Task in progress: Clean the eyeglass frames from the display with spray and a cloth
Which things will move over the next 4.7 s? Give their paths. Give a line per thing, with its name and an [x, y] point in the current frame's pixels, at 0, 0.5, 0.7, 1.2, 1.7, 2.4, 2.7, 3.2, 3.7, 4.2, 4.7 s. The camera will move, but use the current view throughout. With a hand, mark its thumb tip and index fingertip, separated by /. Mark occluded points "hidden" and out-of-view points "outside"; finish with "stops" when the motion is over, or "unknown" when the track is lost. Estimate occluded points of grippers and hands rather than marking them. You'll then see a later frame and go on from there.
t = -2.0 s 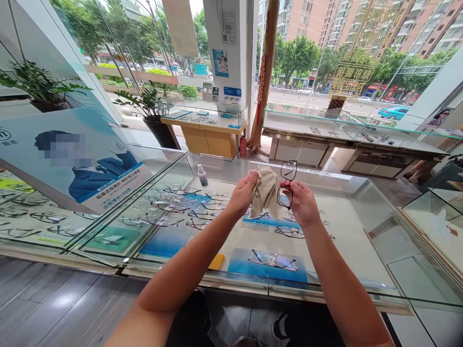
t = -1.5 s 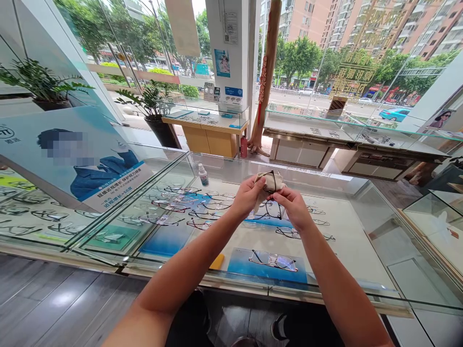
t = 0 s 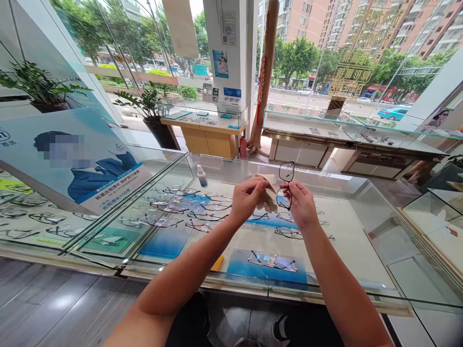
beige cleaning cloth: [267, 196] [274, 208] [279, 210] [274, 207] [277, 207] [253, 173] [235, 180] [235, 180] [235, 180] hidden hidden
black full-rim eyeglasses: [285, 185] [286, 183] [285, 183] [281, 186] [283, 185] [296, 178] [293, 179] [286, 189] [284, 199] [275, 182] [293, 145]
left hand: [268, 182]/[272, 189] [280, 195]/[278, 190] [283, 197]/[284, 194] [282, 196]/[283, 195] [277, 189]/[279, 195] [244, 163]/[246, 161] [253, 176]/[249, 171] [271, 193]/[264, 164] [280, 203]/[272, 178] [268, 184]/[257, 169] [286, 156]/[262, 131]
right hand: [290, 182]/[287, 188] [291, 183]/[288, 187] [290, 184]/[287, 188] [283, 187]/[281, 187] [283, 186]/[281, 186] [301, 178]/[297, 180] [297, 179]/[295, 181] [291, 186]/[290, 192] [287, 191]/[284, 200] [303, 179]/[287, 183] [300, 162]/[321, 136]

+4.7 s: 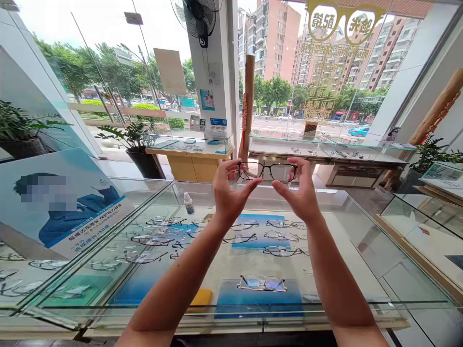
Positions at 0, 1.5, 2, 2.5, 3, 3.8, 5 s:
left hand: [262, 180]/[241, 162] [257, 173]/[240, 147] [259, 174]/[244, 150] [260, 173]/[247, 154] stops
right hand: [273, 184]/[287, 162] [284, 175]/[295, 156] [284, 176]/[296, 156] [282, 177]/[296, 155] [283, 176]/[295, 157] [279, 174]/[288, 160] [281, 172]/[291, 158]

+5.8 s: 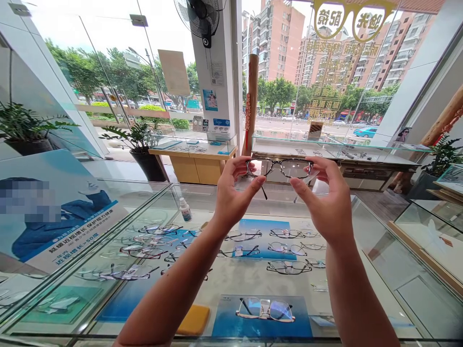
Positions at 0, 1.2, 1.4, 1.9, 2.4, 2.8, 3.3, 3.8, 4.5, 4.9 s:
black full-rim eyeglasses: [277, 167] [275, 166] [274, 165] [274, 166] [273, 166] [269, 166] [266, 168] [266, 169] [267, 173] [269, 174]
left hand: [264, 179]/[251, 160] [264, 179]/[243, 156] [262, 179]/[242, 154] [263, 181]/[244, 155] [262, 180]/[243, 152] [263, 178]/[243, 153] [263, 177]/[239, 154] [259, 176]/[236, 155] [263, 179]/[241, 153] [265, 181]/[247, 154]
right hand: [292, 178]/[305, 161] [293, 179]/[306, 155] [289, 178]/[300, 156] [286, 178]/[295, 157] [286, 178]/[295, 157] [286, 180]/[296, 159] [284, 180]/[293, 160] [296, 174]/[302, 158] [301, 173]/[290, 164] [300, 174]/[295, 165]

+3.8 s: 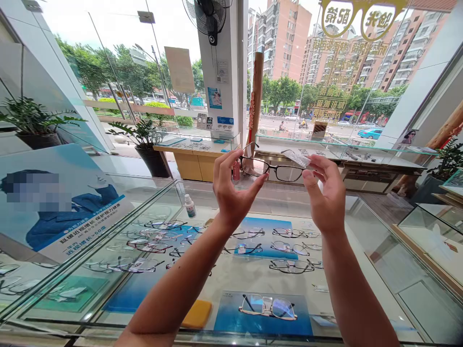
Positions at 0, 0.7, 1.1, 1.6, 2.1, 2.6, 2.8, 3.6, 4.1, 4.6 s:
black full-rim eyeglasses: [273, 168] [274, 172] [276, 173] [282, 185] [282, 189] [281, 183] [278, 181] [265, 242] [254, 266] hidden
left hand: [266, 174]/[244, 152] [269, 177]/[248, 151] [271, 180]/[254, 152] [279, 190]/[271, 160] [280, 192]/[273, 159] [282, 187]/[279, 193] [282, 185]/[279, 191] [257, 241]/[256, 244] [249, 261]/[249, 260] [245, 259]/[244, 255]
right hand: [303, 174]/[309, 157] [308, 173]/[297, 163] [307, 174]/[302, 164] [287, 187]/[287, 188] [286, 190]/[286, 191] [287, 184]/[286, 186] [280, 185]/[280, 186] [325, 204]/[339, 225] [330, 211]/[337, 226] [332, 210]/[337, 228]

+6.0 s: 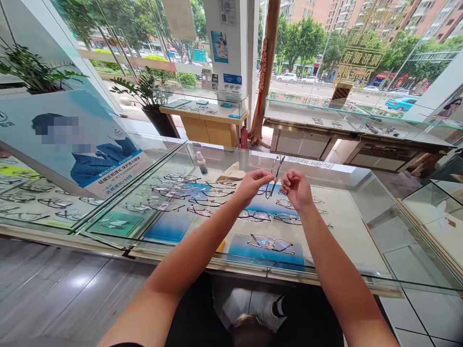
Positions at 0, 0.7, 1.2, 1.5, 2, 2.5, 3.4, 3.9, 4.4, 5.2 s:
left hand: [276, 177]/[272, 180] [276, 180]/[273, 185] [277, 181]/[273, 186] [276, 182]/[273, 186] [274, 179]/[270, 183] [274, 178]/[271, 184] [271, 176]/[269, 179] [270, 173]/[266, 177] [263, 166]/[260, 171] [273, 181]/[272, 182]
right hand: [291, 167]/[293, 181] [277, 183]/[286, 181] [277, 182]/[288, 182] [278, 183]/[287, 182] [285, 183]/[287, 178] [285, 175]/[286, 180] [274, 181]/[275, 181] [281, 177]/[281, 183] [285, 180]/[292, 181] [269, 187]/[267, 180]

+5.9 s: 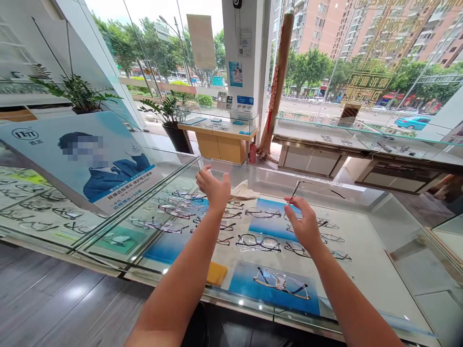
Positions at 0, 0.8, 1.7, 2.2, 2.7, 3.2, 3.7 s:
thin metal eyeglasses: [300, 192] [302, 193] [289, 203] [284, 206] [299, 198] stops
small spray bottle: [205, 177] [232, 169] [268, 198] [269, 198] [274, 203] [264, 191] [225, 169]
left hand: [224, 175]/[211, 167] [240, 172]/[236, 168] [271, 188]/[272, 202] [276, 191]/[272, 203] [282, 200]/[276, 209] [275, 193]/[270, 200] [231, 172]/[229, 171]
right hand: [287, 206]/[284, 200] [289, 203]/[285, 203] [286, 205]/[280, 212] [281, 210]/[275, 218] [297, 198]/[289, 203] [300, 197]/[293, 201] [300, 197]/[294, 201]

